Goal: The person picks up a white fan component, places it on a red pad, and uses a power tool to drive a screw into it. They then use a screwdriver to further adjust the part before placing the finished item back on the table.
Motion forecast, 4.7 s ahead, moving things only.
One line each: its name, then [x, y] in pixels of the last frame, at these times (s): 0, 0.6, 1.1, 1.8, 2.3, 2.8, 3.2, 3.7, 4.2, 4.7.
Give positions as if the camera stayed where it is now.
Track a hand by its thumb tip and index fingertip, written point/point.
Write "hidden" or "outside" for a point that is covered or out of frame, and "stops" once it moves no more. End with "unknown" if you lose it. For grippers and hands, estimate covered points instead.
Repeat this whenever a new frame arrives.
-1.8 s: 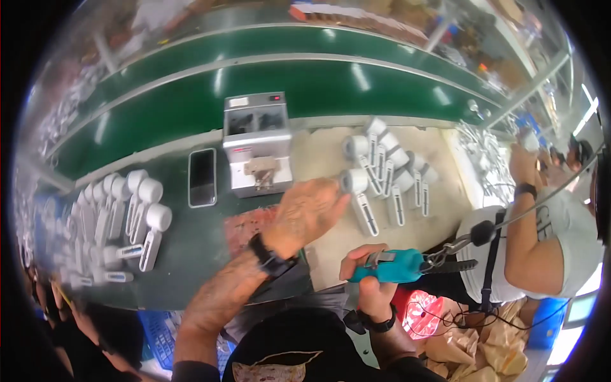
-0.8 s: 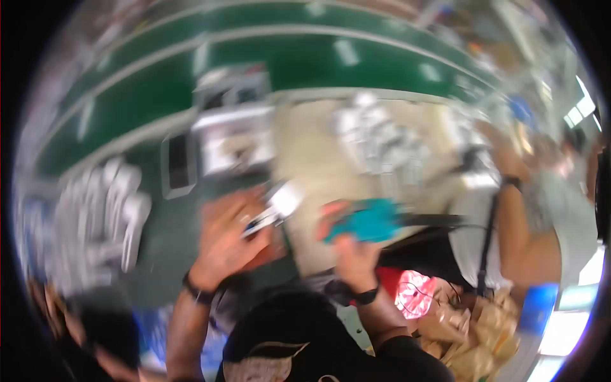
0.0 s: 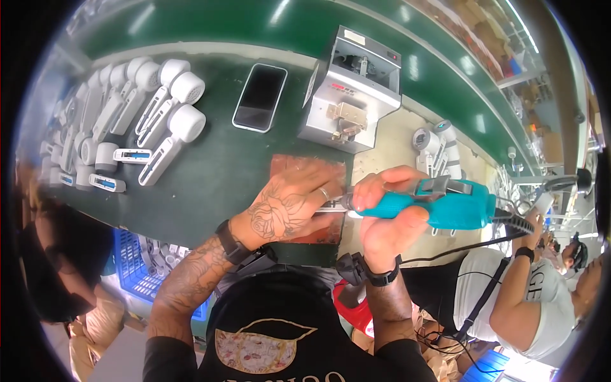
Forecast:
teal electric screwdriver: [430, 204] [429, 212] [428, 220] [426, 218] [428, 221] [428, 216] [428, 216] [429, 220] [443, 129] [424, 128]
white handheld fan: [336, 204] [336, 204] [337, 206] [335, 207] [336, 205] [336, 209] [337, 209] [337, 206] [344, 197] [345, 188]
left hand: [328, 216]/[337, 189] [324, 216]/[324, 201] [333, 218]/[326, 204] [331, 222]/[326, 202] [328, 215]/[329, 199] [332, 221]/[326, 206] [330, 223]/[323, 207] [329, 221]/[340, 198] [340, 205]/[343, 180] [335, 204]/[342, 173]
right hand: [428, 221]/[385, 170] [429, 230]/[384, 165] [424, 238]/[384, 169] [422, 239]/[384, 172] [421, 241]/[383, 171] [429, 238]/[384, 173] [428, 237]/[384, 176] [429, 235]/[385, 176] [441, 112]/[407, 98] [405, 114]/[385, 110]

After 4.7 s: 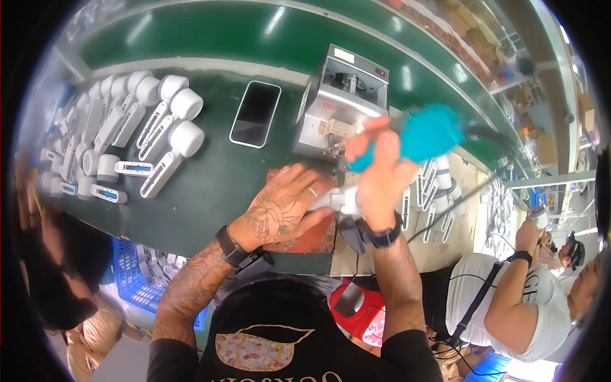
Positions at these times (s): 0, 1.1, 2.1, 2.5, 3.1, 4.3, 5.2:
teal electric screwdriver: [411, 140] [416, 137] [431, 213] [427, 229] [404, 162] stops
white handheld fan: [336, 200] [340, 199] [343, 199] [337, 186] [238, 160] [250, 178] [249, 173]
left hand: [327, 214]/[333, 185] [327, 211]/[333, 184] [328, 208]/[337, 185] [320, 203]/[322, 176] [237, 189]/[234, 166] [253, 202]/[233, 167] [256, 197]/[234, 161]
right hand: [389, 131]/[372, 127] [387, 124]/[373, 125] [411, 212]/[393, 186] [403, 231]/[417, 206] [327, 258]/[340, 235] [293, 261]/[286, 242] [289, 262]/[279, 236]

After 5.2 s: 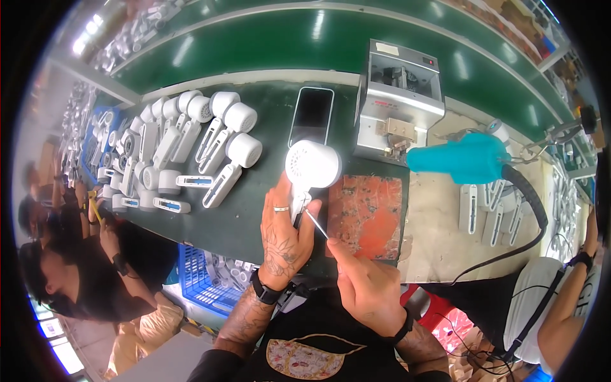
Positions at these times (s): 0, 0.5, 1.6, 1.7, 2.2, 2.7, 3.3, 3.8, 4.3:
white handheld fan: [305, 181] [309, 183] [304, 185] [301, 182] [294, 179] stops
left hand: [314, 204]/[289, 170] [311, 204]/[287, 173] [308, 206]/[289, 177] [305, 204]/[287, 176] [303, 204]/[280, 179] [306, 203]/[282, 176] stops
right hand: [347, 269]/[337, 243] [346, 268]/[334, 238] [345, 272]/[333, 234] [345, 271]/[332, 232] [346, 266]/[333, 237] [345, 265]/[333, 234] [341, 265]/[330, 232] [341, 264]/[332, 233] [343, 263]/[332, 228]

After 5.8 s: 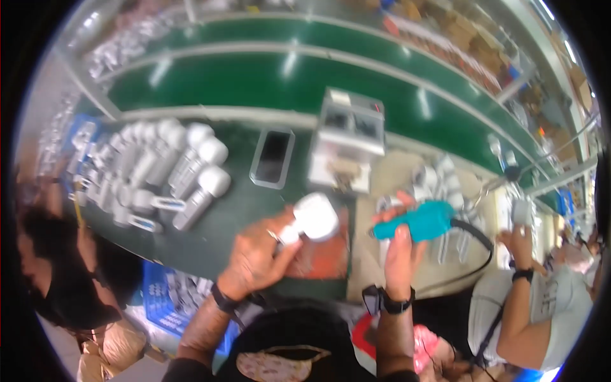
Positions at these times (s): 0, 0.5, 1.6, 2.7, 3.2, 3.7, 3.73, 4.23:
teal electric screwdriver: [416, 223] [438, 269] [401, 222] [431, 290] [442, 322] [449, 291] [449, 290] [437, 258]
white handheld fan: [304, 224] [355, 237] [340, 231] hidden hidden hidden hidden hidden
white handheld fan: [386, 215] [386, 215] [386, 215] [386, 215] [396, 226] [398, 232] [395, 235] [354, 245]
left hand: [295, 243]/[291, 217] [346, 247]/[355, 214] [336, 236]/[342, 215] [96, 209]/[96, 202] [411, 246]/[387, 224] [388, 249]/[381, 228] [384, 249]/[379, 228] [340, 255]/[345, 238]
right hand: [401, 226]/[401, 198] [446, 288]/[415, 236] [383, 225]/[375, 216] [424, 297]/[410, 262] [424, 336]/[414, 298] [438, 300]/[425, 268] [437, 300]/[424, 267] [445, 275]/[404, 231]

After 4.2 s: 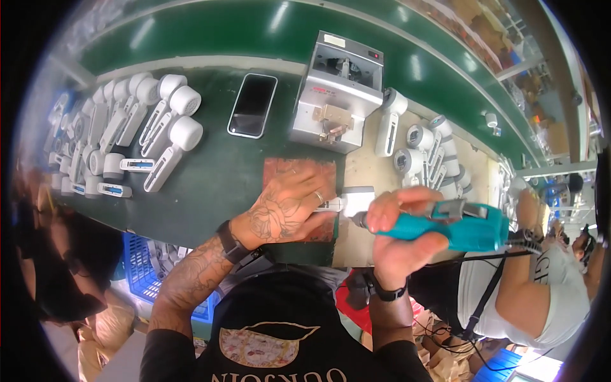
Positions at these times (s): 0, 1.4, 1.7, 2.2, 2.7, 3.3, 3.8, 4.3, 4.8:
teal electric screwdriver: [441, 226] hidden [413, 203] [410, 209] [436, 199] [390, 99] [410, 150] [398, 154] [387, 95]
white handheld fan: [342, 203] [333, 210] [333, 210] [332, 213] [339, 203] [331, 191] [335, 191] [334, 194] [326, 186]
left hand: [326, 215]/[331, 195] [324, 218]/[325, 202] [325, 219]/[324, 202] [327, 223]/[317, 207] [329, 216]/[332, 194] [328, 206]/[332, 175] [326, 203]/[331, 171] [327, 205]/[327, 178] [321, 201]/[329, 170]

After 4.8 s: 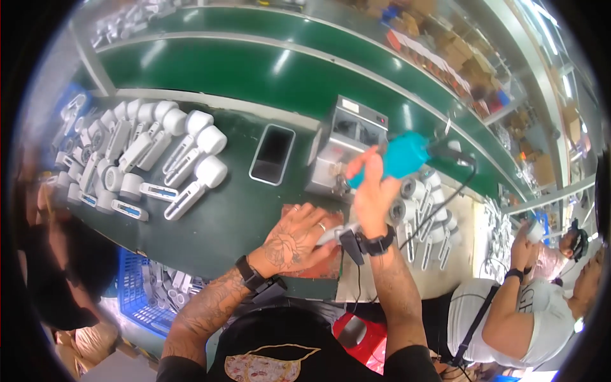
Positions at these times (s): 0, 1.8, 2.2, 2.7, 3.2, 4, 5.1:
teal electric screwdriver: [391, 160] [403, 232] [398, 224] [424, 287] [409, 296] [421, 319] [395, 168]
white handheld fan: [336, 232] [342, 236] [336, 233] [194, 177] hidden hidden hidden
white handheld fan: hidden hidden hidden [389, 240] [389, 240] [391, 240] [337, 232]
left hand: [331, 245]/[339, 219] [333, 246]/[340, 223] [329, 242]/[340, 221] [190, 207]/[180, 191] [102, 163]/[99, 143] [388, 253]/[374, 243] [333, 246]/[339, 221]
right hand: [374, 154]/[364, 155] [389, 236]/[374, 220] [379, 230]/[367, 220] [440, 300]/[405, 271] [388, 299]/[378, 278] [406, 330]/[393, 295] [381, 160]/[369, 156]

